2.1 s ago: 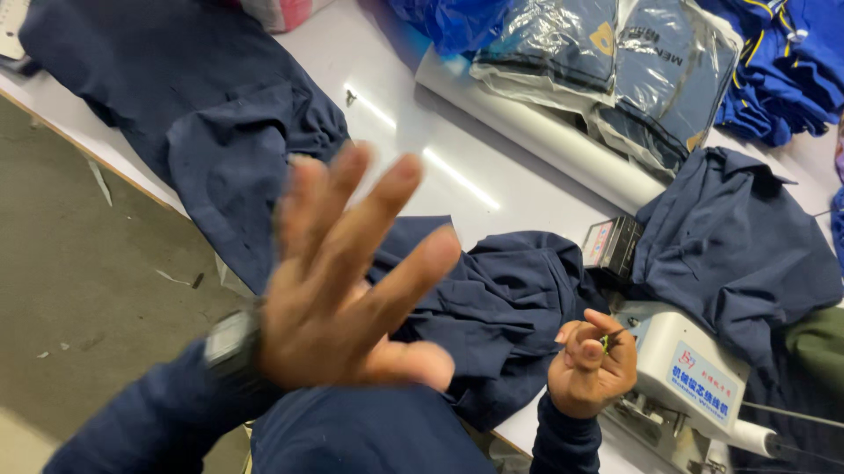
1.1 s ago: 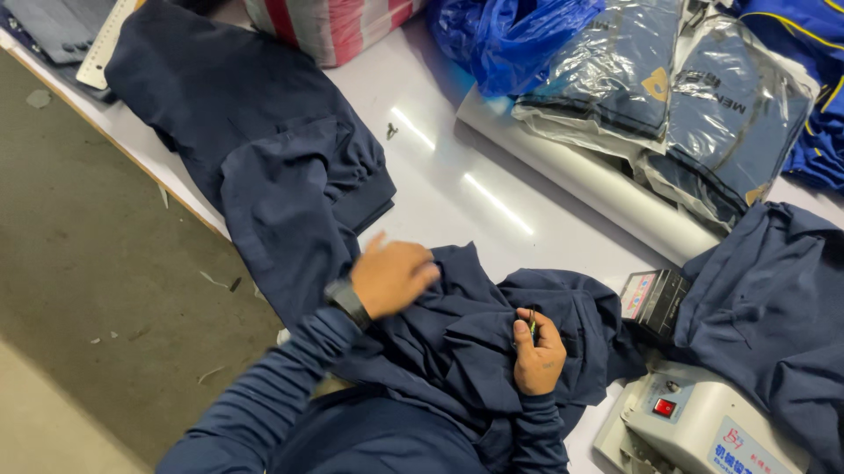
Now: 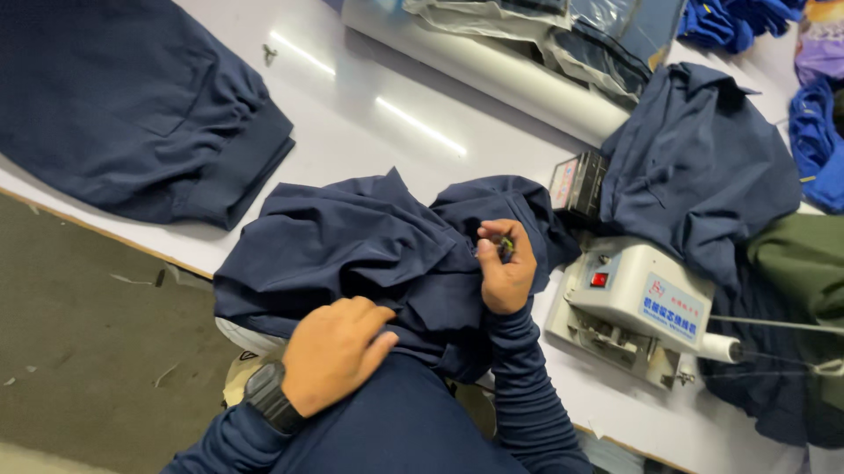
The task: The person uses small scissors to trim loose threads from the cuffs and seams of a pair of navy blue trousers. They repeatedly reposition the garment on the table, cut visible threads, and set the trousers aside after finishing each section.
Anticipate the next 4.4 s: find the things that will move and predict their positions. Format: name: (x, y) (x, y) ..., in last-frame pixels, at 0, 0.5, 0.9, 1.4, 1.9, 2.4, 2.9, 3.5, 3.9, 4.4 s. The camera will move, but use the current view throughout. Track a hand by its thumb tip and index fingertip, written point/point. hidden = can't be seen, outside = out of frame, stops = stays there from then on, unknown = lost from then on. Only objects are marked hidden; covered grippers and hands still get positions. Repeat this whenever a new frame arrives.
small thread scissors: (505, 246) (464, 250) (469, 308) (469, 305) (457, 303) (459, 304) (462, 305) (469, 299) (454, 283) (453, 296)
left hand: (392, 341)/(389, 315) (406, 305)/(398, 277) (408, 277)/(427, 280) (401, 297)/(413, 292) (421, 320)/(424, 306) (425, 323)/(428, 321) (428, 323)/(434, 313) (424, 318)/(428, 298) (410, 305)/(421, 283) (420, 310)/(427, 295)
right hand: (483, 237)/(487, 221) (448, 250)/(448, 235) (442, 281)/(455, 286) (457, 314)/(464, 273) (450, 321)/(457, 282) (456, 324)/(461, 284) (454, 321)/(465, 291) (457, 320)/(469, 281) (443, 304)/(450, 266) (444, 317)/(450, 278)

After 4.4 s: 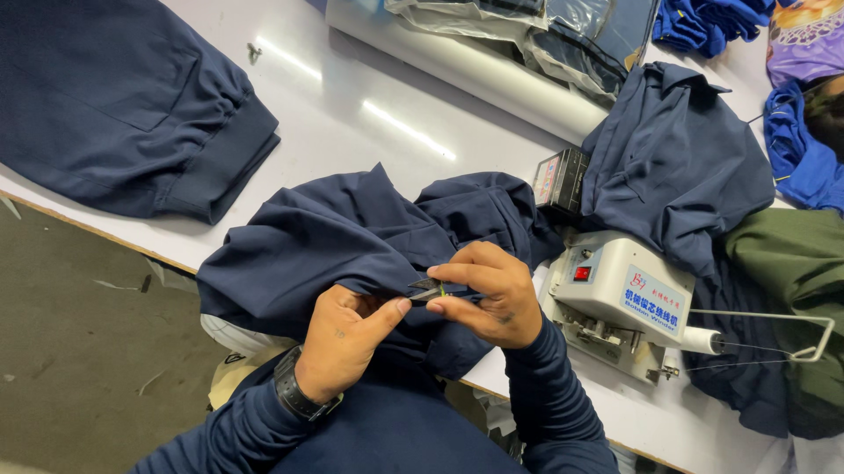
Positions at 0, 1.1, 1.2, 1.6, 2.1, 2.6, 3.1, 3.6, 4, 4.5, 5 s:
navy blue trousers: (373, 250) (374, 249) (375, 248) (394, 254) (397, 254) (390, 252) stops
small thread scissors: (437, 290) (471, 277) (448, 278) (482, 209) (490, 217) (489, 224) (508, 236) (477, 232) (479, 237) (472, 241) (463, 249)
left hand: (404, 304)/(411, 289) (407, 302)/(413, 284) (398, 296)/(405, 275) (309, 264)/(287, 233) (374, 264)/(355, 261) (311, 234)/(343, 228) (341, 260)/(337, 235) (338, 250)/(388, 261) (350, 264)/(380, 256) (331, 256)/(374, 254) (337, 260)/(376, 251)
right hand: (428, 310)/(433, 271) (439, 326)/(439, 255) (427, 293)/(423, 264) (471, 219)/(452, 220) (479, 220)/(462, 217) (483, 221)/(471, 222) (502, 241)/(493, 235) (471, 229)/(457, 231) (478, 234)/(459, 240) (483, 234)/(456, 222) (465, 257)/(452, 233)

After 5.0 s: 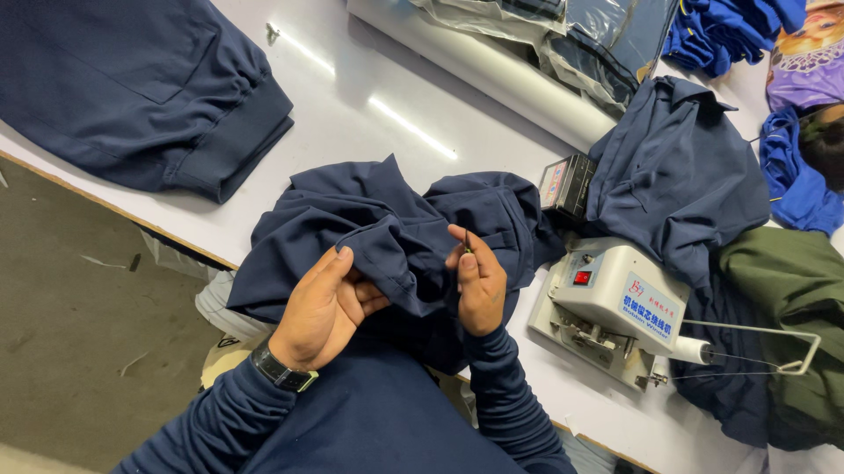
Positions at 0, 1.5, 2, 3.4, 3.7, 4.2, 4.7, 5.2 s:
navy blue trousers: (393, 248) (374, 250) (385, 264) (400, 228) (405, 220) (413, 219) (401, 223) (393, 222)
small thread scissors: (467, 246) (465, 272) (476, 321) (487, 325) (503, 302) (497, 290) (492, 302) (481, 306)
left hand: (343, 248)/(381, 242) (294, 248)/(275, 203) (183, 251)/(179, 231) (367, 280)/(373, 229) (375, 258)/(367, 201) (373, 268)/(364, 212) (360, 262)/(352, 213) (357, 264)/(351, 218)
right hand: (468, 254)/(456, 229) (447, 267)/(451, 259) (456, 326)/(471, 298) (482, 315)/(495, 292) (499, 287)/(511, 262) (492, 273)/(502, 250) (485, 287)/(505, 266) (475, 291)/(491, 271)

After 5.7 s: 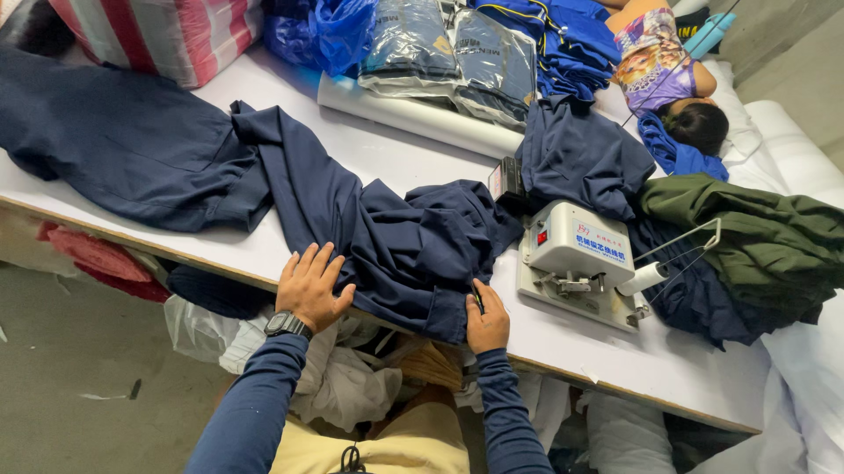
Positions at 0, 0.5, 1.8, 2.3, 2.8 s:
navy blue trousers: (376, 237) (379, 244) (378, 260) (374, 273) (372, 270)
small thread scissors: (477, 299) (486, 331) (471, 264) (489, 285) (507, 282)
left hand: (362, 275)/(349, 240) (361, 280)/(352, 238) (349, 242)/(332, 202) (309, 253)/(296, 220) (303, 252)/(293, 226)
right hand: (467, 287)/(475, 269) (457, 326)/(486, 292) (449, 253)/(462, 235) (472, 269)/(475, 258) (503, 257)/(495, 252)

